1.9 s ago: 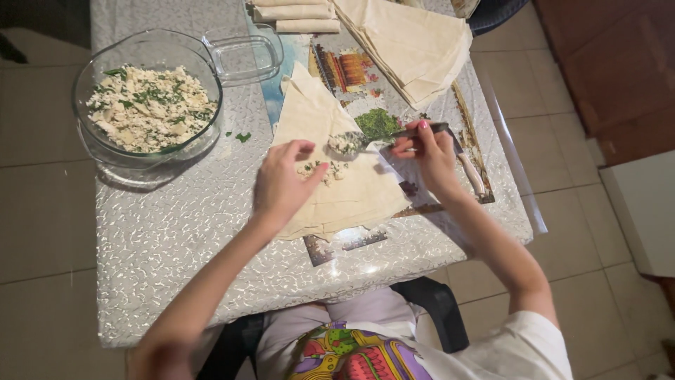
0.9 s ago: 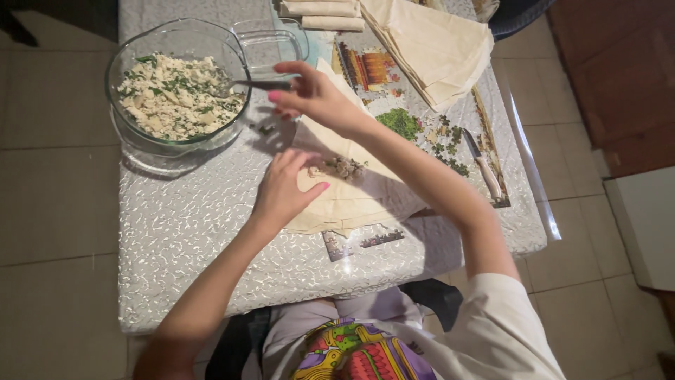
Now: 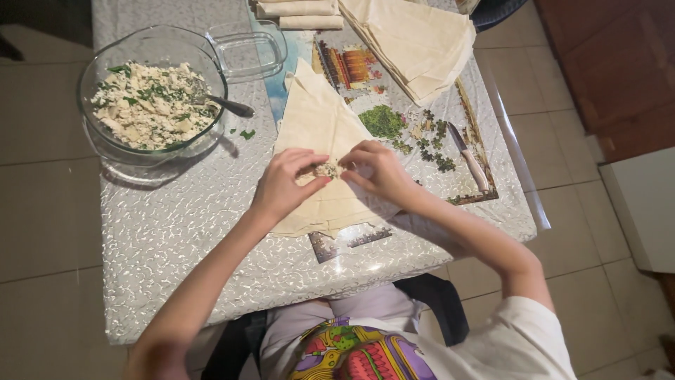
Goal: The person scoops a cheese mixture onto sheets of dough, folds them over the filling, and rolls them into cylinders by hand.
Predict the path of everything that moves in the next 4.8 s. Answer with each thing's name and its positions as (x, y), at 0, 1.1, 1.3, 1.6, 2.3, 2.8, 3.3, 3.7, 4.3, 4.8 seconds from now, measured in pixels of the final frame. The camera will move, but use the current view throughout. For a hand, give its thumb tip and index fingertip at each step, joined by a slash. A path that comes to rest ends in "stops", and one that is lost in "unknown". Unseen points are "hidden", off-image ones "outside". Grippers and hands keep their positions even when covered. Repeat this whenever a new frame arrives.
metal spoon: (219, 101) (219, 101) (219, 101) (219, 101) (219, 101) (219, 101) (219, 101) (219, 101) (249, 72) (356, 131)
left hand: (326, 178)/(324, 161) (308, 182)/(305, 159) (329, 185)/(326, 154) (328, 185)/(327, 155) (309, 181)/(308, 160) (288, 174)/(293, 158) (268, 189)/(267, 180) (304, 190)/(296, 181) (276, 173)/(274, 164) (314, 167)/(304, 144)
right hand: (344, 174)/(343, 165) (343, 169)/(341, 162) (357, 162)/(348, 155) (349, 171)/(345, 161) (352, 174)/(346, 161) (374, 164)/(368, 155) (381, 159)/(381, 154) (235, 135)/(239, 91) (290, 56)/(279, 59) (396, 106)/(384, 114)

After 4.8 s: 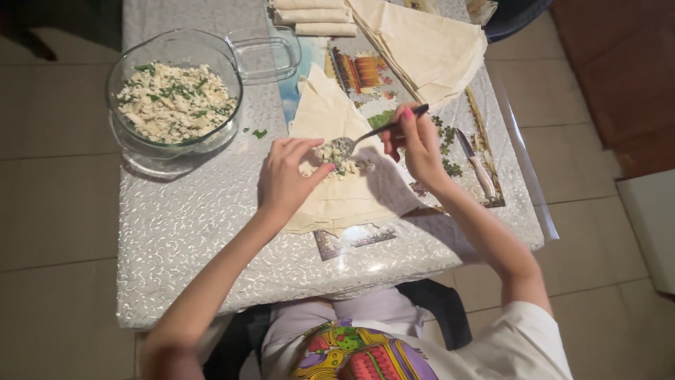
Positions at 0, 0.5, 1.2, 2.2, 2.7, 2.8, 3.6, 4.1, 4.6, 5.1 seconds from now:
metal spoon: (371, 133) (399, 140) (276, 65) (244, 93) stops
left hand: (329, 167)/(320, 144) (347, 171)/(341, 155) (323, 171)/(323, 158) (313, 185)/(303, 163) (324, 177)/(323, 159) (310, 182)/(306, 158) (290, 194)/(280, 182) (277, 200)/(291, 188) (278, 195)/(287, 186) (323, 200)/(323, 191)
right hand: (411, 111)/(399, 119) (437, 119)/(423, 127) (318, 52)/(308, 55) (378, 174)/(378, 163) (343, 172)/(342, 160) (355, 166)/(353, 155) (402, 177)/(402, 163) (404, 170)/(395, 162) (384, 171)/(372, 161) (361, 183)/(363, 178)

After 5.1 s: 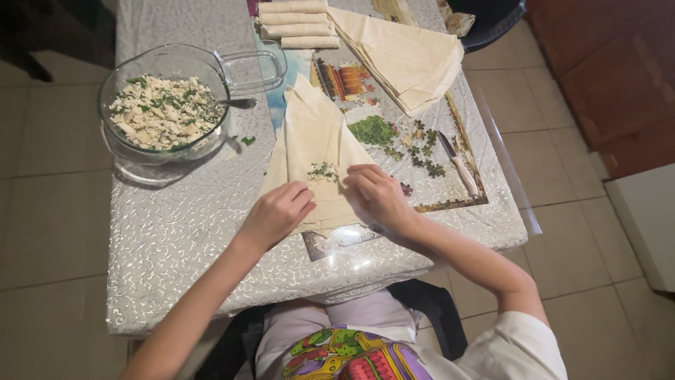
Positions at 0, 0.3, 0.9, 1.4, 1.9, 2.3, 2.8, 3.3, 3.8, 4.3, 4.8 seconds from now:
triangular dough sheet: (317, 151) (318, 149) (320, 147) (320, 146) (318, 144) (321, 154) (323, 158) (324, 163) (323, 161) (321, 162) (324, 169)
left hand: (309, 204)/(309, 196) (313, 191)/(312, 182) (288, 203)/(305, 185) (288, 201)/(303, 189) (291, 172)/(293, 167) (292, 167)/(298, 159) (314, 183)/(315, 168) (310, 180)/(308, 174) (305, 173)/(304, 167) (310, 182)/(305, 172) (311, 183)/(308, 178)
right hand: (344, 187)/(346, 182) (347, 187)/(346, 183) (377, 196)/(351, 180) (375, 193)/(348, 181) (359, 164)/(349, 158) (354, 160)/(347, 156) (344, 177)/(336, 162) (349, 178)/(342, 172) (345, 170)/(341, 166) (342, 173)/(338, 161) (340, 184)/(339, 173)

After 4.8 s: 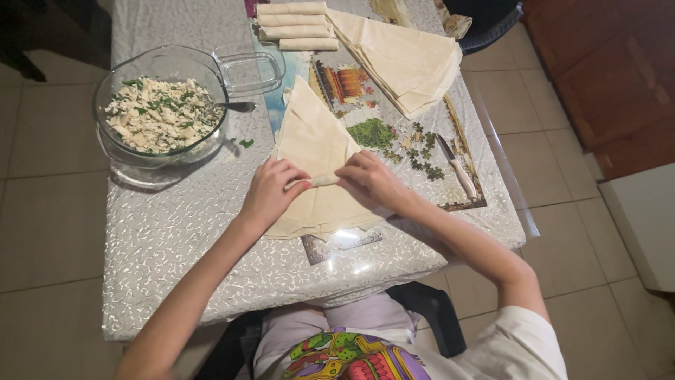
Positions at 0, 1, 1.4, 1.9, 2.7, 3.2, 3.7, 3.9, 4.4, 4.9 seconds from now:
triangular dough sheet: (323, 171) (320, 163) (329, 162) (325, 161) (319, 164) (316, 165) (305, 163) (304, 156) (302, 142) (298, 133)
left hand: (311, 184)/(307, 180) (309, 179)/(312, 166) (315, 177)/(321, 165) (308, 180)/(321, 164) (317, 178)/(319, 168) (315, 174)/(314, 169) (268, 153)/(271, 146) (276, 159)/(276, 148) (278, 165)/(275, 151) (280, 166)/(280, 155)
right hand: (339, 186)/(338, 174) (334, 174)/(330, 164) (321, 137)/(317, 134) (306, 121)/(304, 117) (330, 178)/(323, 161) (333, 199)/(321, 171) (304, 187)/(310, 147) (298, 169)/(305, 130) (291, 150)/(297, 102) (305, 137)/(298, 125)

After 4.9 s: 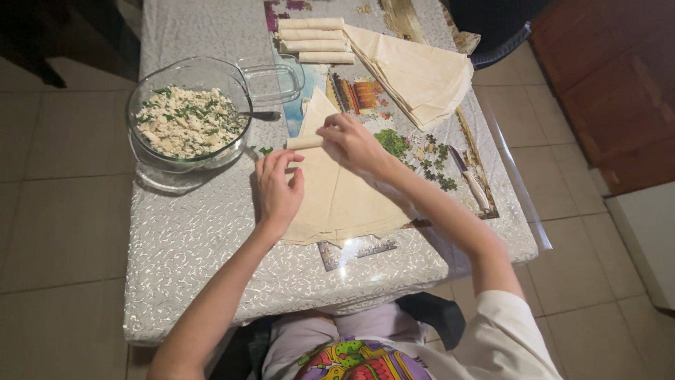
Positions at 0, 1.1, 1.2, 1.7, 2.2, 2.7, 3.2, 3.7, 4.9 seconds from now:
triangular dough sheet: (317, 140) (340, 165) (339, 163) (339, 161) (340, 161) (322, 152) (327, 116) (328, 110) (341, 83)
left hand: (298, 172)/(299, 161) (330, 193)/(329, 161) (330, 194)/(329, 162) (329, 192)/(328, 164) (330, 192)/(329, 164) (304, 173)/(292, 139) (309, 175)/(297, 148) (311, 177)/(302, 153) (317, 184)/(313, 163)
right hand: (325, 145)/(318, 133) (313, 96)/(281, 61) (305, 92)/(276, 58) (341, 155)/(323, 134) (349, 175)/(325, 142) (324, 197)/(322, 155) (329, 114)/(335, 81) (341, 124)/(331, 111) (350, 89)/(345, 79)

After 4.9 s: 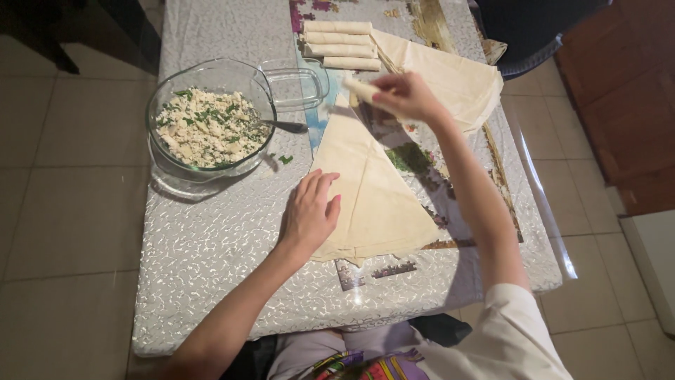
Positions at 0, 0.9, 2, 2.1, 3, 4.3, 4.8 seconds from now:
triangular dough sheet: (367, 92) (335, 30) hidden hidden hidden hidden hidden
left hand: (338, 198)/(334, 176) (341, 199)/(340, 184) (397, 239)/(397, 224) (407, 234)/(409, 220) (426, 227)/(423, 219) (408, 217)/(411, 207) (413, 217)/(414, 213)
right hand: (376, 99)/(371, 87) (340, 41)/(332, 14) (427, 214)/(417, 211) (451, 193)/(442, 184) (440, 217)/(429, 211) (423, 215)/(419, 205) (423, 217)/(420, 207)

